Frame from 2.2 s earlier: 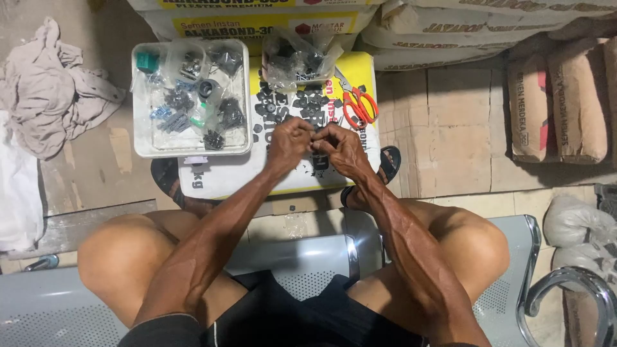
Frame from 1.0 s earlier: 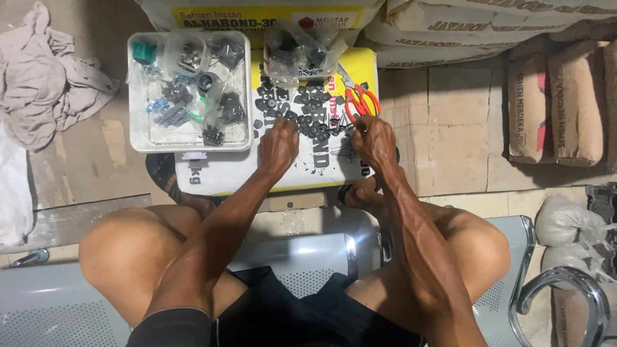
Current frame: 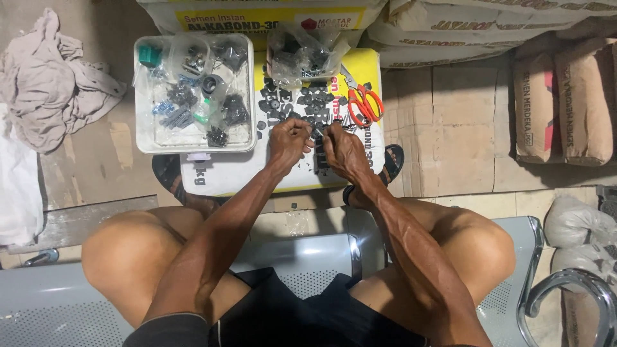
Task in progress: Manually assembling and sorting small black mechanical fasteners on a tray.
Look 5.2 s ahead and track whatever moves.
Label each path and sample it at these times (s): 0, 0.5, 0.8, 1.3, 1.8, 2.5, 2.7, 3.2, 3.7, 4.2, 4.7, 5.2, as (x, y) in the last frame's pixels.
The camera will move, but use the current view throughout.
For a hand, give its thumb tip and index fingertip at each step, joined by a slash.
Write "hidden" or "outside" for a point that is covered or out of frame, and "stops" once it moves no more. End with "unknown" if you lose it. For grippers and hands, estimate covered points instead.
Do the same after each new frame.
small dark screw: (321, 134) (319, 131) (318, 137) (315, 120) hidden hidden hidden hidden hidden hidden hidden hidden
small black washer: (297, 131) (312, 129) (312, 125) (314, 117) hidden hidden hidden hidden hidden hidden hidden hidden
small dark screw: hidden hidden hidden hidden hidden hidden hidden (333, 129) (314, 136) (311, 120) (329, 121) hidden
small black washer: hidden hidden hidden hidden hidden hidden hidden (290, 132) (296, 132) (309, 117) hidden hidden
left hand: (307, 131)/(310, 128) (311, 131)/(315, 128) (315, 138)/(320, 139) (306, 119)/(312, 116) (292, 127)/(296, 126) (296, 147)/(294, 147) (294, 141)/(294, 143) (299, 137)/(302, 129) (305, 135)/(306, 130) (302, 119)/(308, 115) (295, 135)/(300, 132) (300, 135)/(297, 134)
right hand: (329, 139)/(329, 138) (324, 138)/(319, 143) (323, 140)/(319, 142) (317, 132)/(317, 116) (318, 127)/(323, 121) (349, 155)/(356, 149) (352, 153)/(348, 149) (336, 139)/(335, 138) (320, 142)/(321, 142) (313, 132)/(314, 112) (331, 125)/(330, 122) (343, 134)/(343, 130)

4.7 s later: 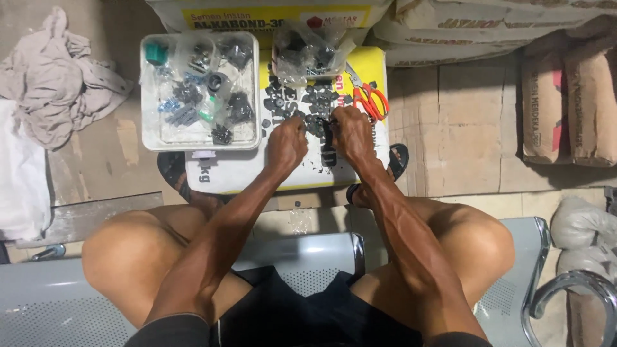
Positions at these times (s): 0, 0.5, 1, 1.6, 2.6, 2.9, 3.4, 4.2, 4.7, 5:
small dark screw: hidden hidden hidden (324, 133) (325, 119) (331, 125) hidden hidden hidden hidden
small black washer: hidden hidden hidden (298, 129) (324, 119) hidden hidden hidden hidden hidden
small dark screw: hidden hidden hidden hidden hidden hidden hidden (334, 134) (319, 136) (321, 134)
small black washer: hidden hidden hidden hidden hidden hidden hidden (297, 133) (302, 132) (318, 134)
left hand: (299, 135)/(303, 132) (303, 134)/(301, 133) (302, 136)/(304, 131) (308, 131)/(310, 125) (321, 122)/(327, 118) (302, 129)/(303, 126) (301, 146)/(300, 144) (306, 137)/(311, 132) (311, 135)/(313, 131) (314, 137)/(321, 135)
right hand: (335, 125)/(334, 122) (347, 134)/(347, 130) (355, 168)/(350, 156) (329, 140)/(328, 137) (326, 125)/(329, 116) (334, 132)/(336, 127) (353, 155)/(351, 154) (333, 144)/(337, 142) (326, 142)/(326, 142) (326, 140)/(323, 140)

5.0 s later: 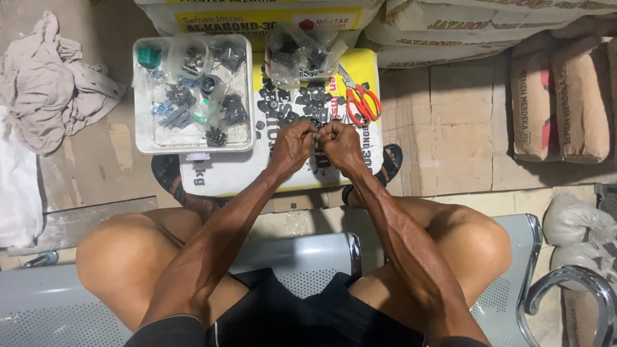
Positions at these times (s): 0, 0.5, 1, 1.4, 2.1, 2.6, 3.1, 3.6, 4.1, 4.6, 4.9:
small dark screw: (316, 133) (323, 117) (331, 124) hidden hidden hidden hidden hidden hidden hidden hidden
small black washer: (313, 133) (321, 117) hidden hidden hidden hidden hidden hidden hidden hidden hidden
small dark screw: hidden hidden hidden hidden (332, 143) (328, 125) (312, 127) (311, 126) (318, 120) (314, 116) (318, 109)
small black washer: hidden hidden hidden hidden (282, 138) (290, 130) (300, 119) (301, 118) (311, 116) (309, 113) (316, 108)
left hand: (310, 136)/(317, 134) (318, 118)/(325, 115) (297, 145)/(295, 137) (283, 150)/(284, 145) (285, 141)/(285, 140) (301, 130)/(302, 119) (297, 119)/(296, 114) (298, 119)/(298, 114) (302, 114)/(305, 108) (305, 110)/(308, 107) (313, 110)/(318, 107)
right hand: (322, 138)/(319, 139) (321, 123)/(323, 111) (329, 132)/(330, 126) (354, 159)/(356, 161) (333, 152)/(331, 150) (329, 130)/(325, 118) (321, 132)/(311, 123) (318, 129)/(309, 121) (325, 120)/(317, 114) (322, 119)/(314, 112) (325, 111)/(320, 101)

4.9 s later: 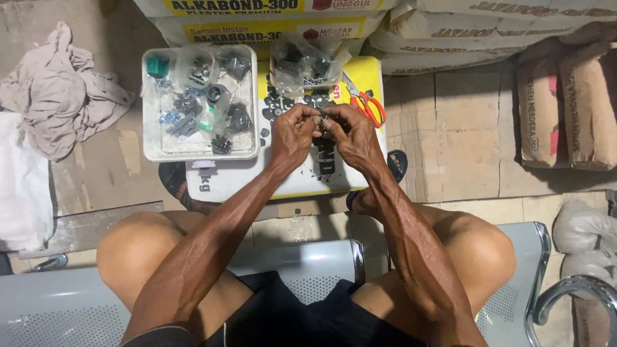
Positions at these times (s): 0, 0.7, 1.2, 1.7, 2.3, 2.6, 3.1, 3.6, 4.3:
small dark screw: (321, 118) (353, 130) hidden hidden hidden hidden hidden hidden hidden
small dark screw: hidden hidden hidden (336, 134) (316, 139) (316, 140) (321, 134) hidden hidden
small black washer: hidden hidden hidden (299, 144) (310, 135) (311, 136) (319, 134) hidden hidden
left hand: (316, 118)/(321, 116) (291, 156)/(293, 143) (300, 146)/(300, 148) (308, 143)/(313, 142) (305, 132)/(305, 128) (307, 133)/(306, 129) (318, 134)/(321, 133) (306, 150)/(305, 153) (310, 151)/(309, 154)
right hand: (328, 120)/(323, 110) (354, 133)/(351, 128) (364, 159)/(361, 156) (336, 140)/(331, 133) (322, 143)/(317, 134) (322, 143)/(316, 136) (323, 140)/(324, 123) (355, 162)/(359, 156) (326, 137)/(328, 131)

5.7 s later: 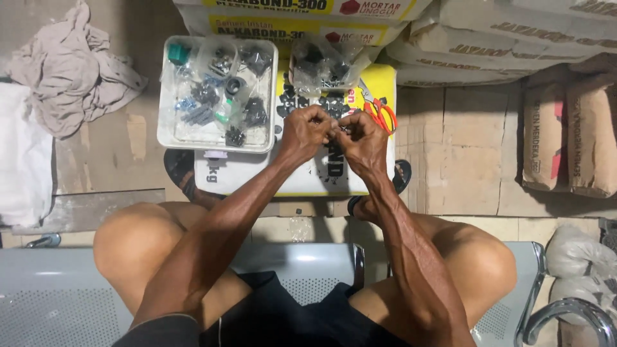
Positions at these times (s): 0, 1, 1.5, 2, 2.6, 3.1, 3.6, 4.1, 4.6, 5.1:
small black fastener: (336, 126) (304, 135) hidden hidden hidden hidden hidden hidden hidden hidden
small black fastener: hidden hidden (338, 125) (337, 122) (337, 118) (341, 120) (353, 127) hidden hidden hidden
left hand: (331, 123)/(333, 125) (293, 152)/(297, 155) (301, 153)/(301, 154) (319, 137)/(321, 129) (333, 119)/(336, 118) (334, 123)/(336, 125) (320, 123)/(323, 126) (302, 153)/(306, 157) (299, 149)/(303, 153) (313, 148)/(318, 151)
right hand: (334, 132)/(340, 124) (306, 145)/(304, 138) (339, 133)/(341, 125) (336, 126)/(338, 120) (339, 116)/(338, 119) (340, 123)/(346, 121) (352, 126)/(352, 125) (299, 135)/(299, 132) (350, 134)/(346, 129) (338, 137)/(340, 131)

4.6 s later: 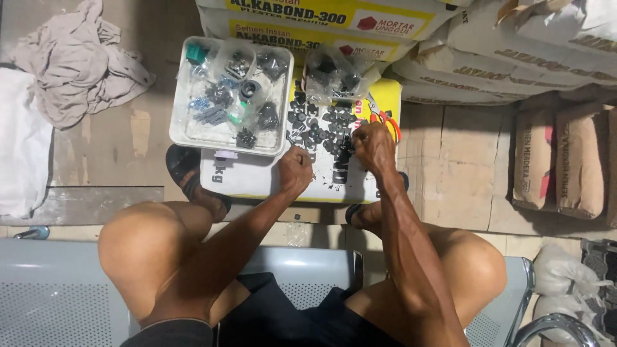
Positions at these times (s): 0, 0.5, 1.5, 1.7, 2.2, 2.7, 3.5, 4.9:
small black fastener: hidden hidden hidden hidden hidden hidden (354, 144) (339, 140)
left hand: (305, 154)/(308, 158) (321, 154)/(325, 157) (338, 145)/(340, 149) (345, 132)/(340, 126) (330, 139)/(333, 143) (326, 155)/(331, 156) (322, 159)/(325, 158) (333, 143)/(334, 143)
right hand: (356, 143)/(353, 138) (345, 145)/(348, 139) (349, 148)/(346, 142) (351, 138)/(352, 133) (345, 155)/(345, 151) (305, 141)/(307, 137) (355, 151)/(356, 143) (342, 143)/(341, 139)

